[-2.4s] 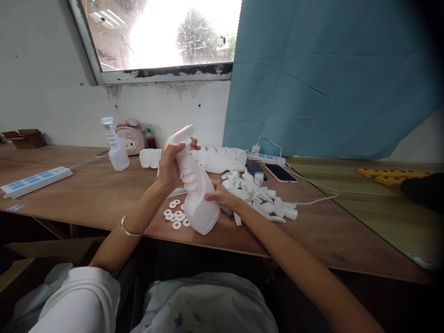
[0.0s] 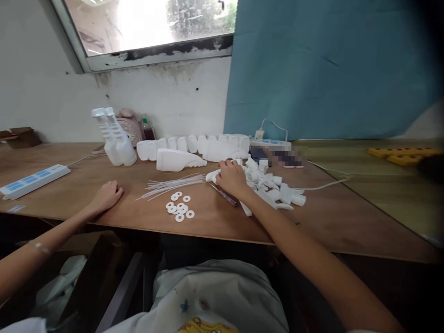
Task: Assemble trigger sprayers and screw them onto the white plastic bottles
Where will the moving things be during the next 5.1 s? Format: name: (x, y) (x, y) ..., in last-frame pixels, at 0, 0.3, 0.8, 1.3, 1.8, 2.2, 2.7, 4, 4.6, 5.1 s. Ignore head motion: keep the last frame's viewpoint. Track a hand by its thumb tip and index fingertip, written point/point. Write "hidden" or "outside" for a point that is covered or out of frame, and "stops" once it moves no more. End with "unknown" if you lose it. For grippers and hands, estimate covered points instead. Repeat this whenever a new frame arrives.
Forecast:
white trigger sprayer head: (214, 176) (214, 177) (208, 171) (204, 184) (200, 190) (194, 194) (197, 180) (204, 180) stops
white ring washer: (187, 198) (187, 198) (188, 198) (201, 176) (199, 176) (199, 174) (199, 174) (198, 174) hidden hidden
left hand: (125, 187)/(119, 191) (149, 185)/(144, 188) (187, 204)/(188, 197) (204, 179)/(199, 177) (204, 177)/(198, 175) (202, 175)/(193, 174) (202, 174)/(194, 174) (202, 182)/(199, 172) (205, 186)/(199, 180) (205, 186)/(200, 179)
right hand: (220, 173)/(219, 168) (219, 183)/(213, 173) (209, 172)/(210, 169) (203, 175)/(205, 180) (203, 188)/(200, 186) (203, 191)/(199, 186) (205, 180)/(209, 184) (212, 175)/(214, 181) (212, 181)/(204, 179) (207, 184)/(204, 179)

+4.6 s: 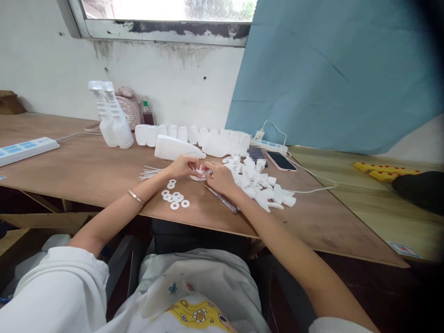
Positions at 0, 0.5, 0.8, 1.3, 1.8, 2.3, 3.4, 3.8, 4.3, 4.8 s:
thin white dip tube: hidden hidden hidden hidden hidden (180, 171) (179, 131) (169, 125) (184, 153) (187, 157)
left hand: (202, 178)/(197, 172) (203, 178)/(197, 171) (203, 176)/(200, 168) (201, 175)/(203, 169) (201, 169)/(202, 164) (180, 177)/(174, 172) (182, 141)/(178, 144) (178, 135)/(177, 138) (185, 140)/(182, 144) (190, 157)/(188, 157)
right hand: (210, 175)/(202, 171) (204, 176)/(202, 171) (202, 175)/(204, 169) (200, 174)/(205, 167) (205, 174)/(203, 163) stops

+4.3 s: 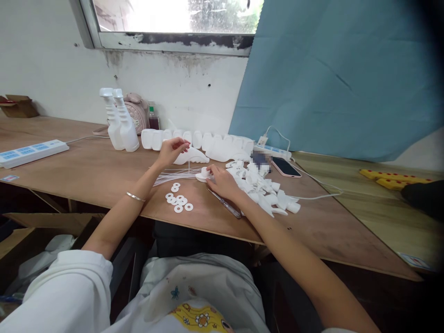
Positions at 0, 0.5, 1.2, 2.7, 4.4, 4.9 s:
white trigger sprayer head: (203, 175) (203, 174) (203, 174) (203, 174) (215, 164) (220, 162)
thin white dip tube: (189, 157) (191, 161) (191, 161) (179, 144) (189, 147) (188, 128)
left hand: (190, 144)/(187, 148) (194, 161)/(192, 161) (198, 168)/(197, 166) (207, 166)/(204, 167) (173, 143)/(164, 140) unknown
right hand: (209, 179)/(207, 172) (209, 179)/(207, 172) (207, 178)/(207, 172) (206, 178)/(207, 169) (212, 167)/(219, 162) (218, 165)/(221, 160)

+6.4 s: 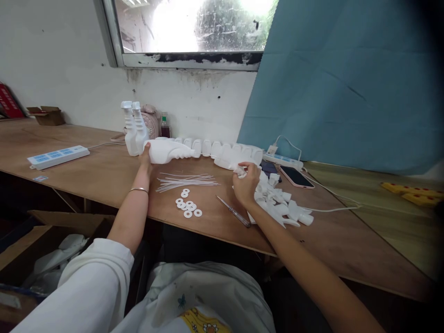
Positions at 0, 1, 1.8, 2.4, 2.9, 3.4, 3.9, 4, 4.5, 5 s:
white trigger sprayer head: (241, 171) (230, 172) (234, 173) (234, 172) (232, 174) stops
right hand: (238, 174)/(239, 167) (225, 173)/(223, 164) (226, 173)/(231, 163) (223, 173)/(239, 159) (222, 174)/(225, 169) (221, 175)/(222, 168) (223, 170)/(224, 171) (225, 168)/(224, 170) (227, 167)/(226, 171) (223, 168)/(221, 171)

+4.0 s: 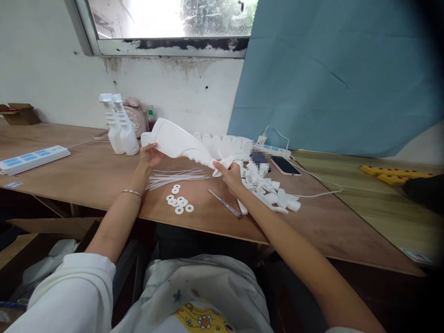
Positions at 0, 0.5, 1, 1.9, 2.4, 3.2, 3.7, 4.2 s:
white plastic bottle: (178, 142) (177, 142) (179, 142) (179, 139) (159, 143) (137, 151) (127, 154) (182, 182)
white trigger sprayer head: (223, 166) (222, 166) (220, 164) (223, 162) (195, 139) (140, 115) (108, 101) (234, 162)
left hand: (158, 142)/(162, 133) (157, 142)/(160, 134) (161, 136)/(162, 132) (208, 158)/(217, 137) (195, 141)/(190, 137) unknown
right hand: (215, 161)/(214, 164) (216, 160)/(216, 164) (212, 161)/(211, 164) (217, 159)/(216, 165) (227, 157)/(211, 166) (221, 158)/(210, 172) (219, 160)/(211, 172) (218, 177)/(203, 155)

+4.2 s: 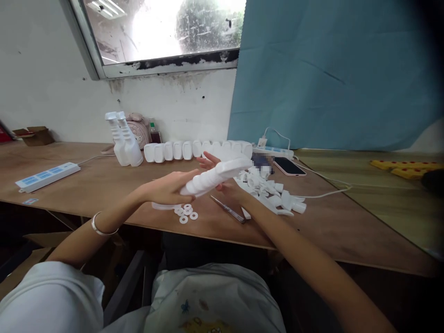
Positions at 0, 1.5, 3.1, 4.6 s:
white plastic bottle: (182, 190) (165, 174) (131, 149) (137, 134)
white trigger sprayer head: (230, 167) (199, 114) (124, 117) (131, 116)
left hand: (192, 196)/(201, 183) (178, 169)/(180, 151) (140, 159)/(129, 148) (156, 161)/(152, 142)
right hand: (215, 184)/(201, 162) (213, 172)/(216, 164) unknown

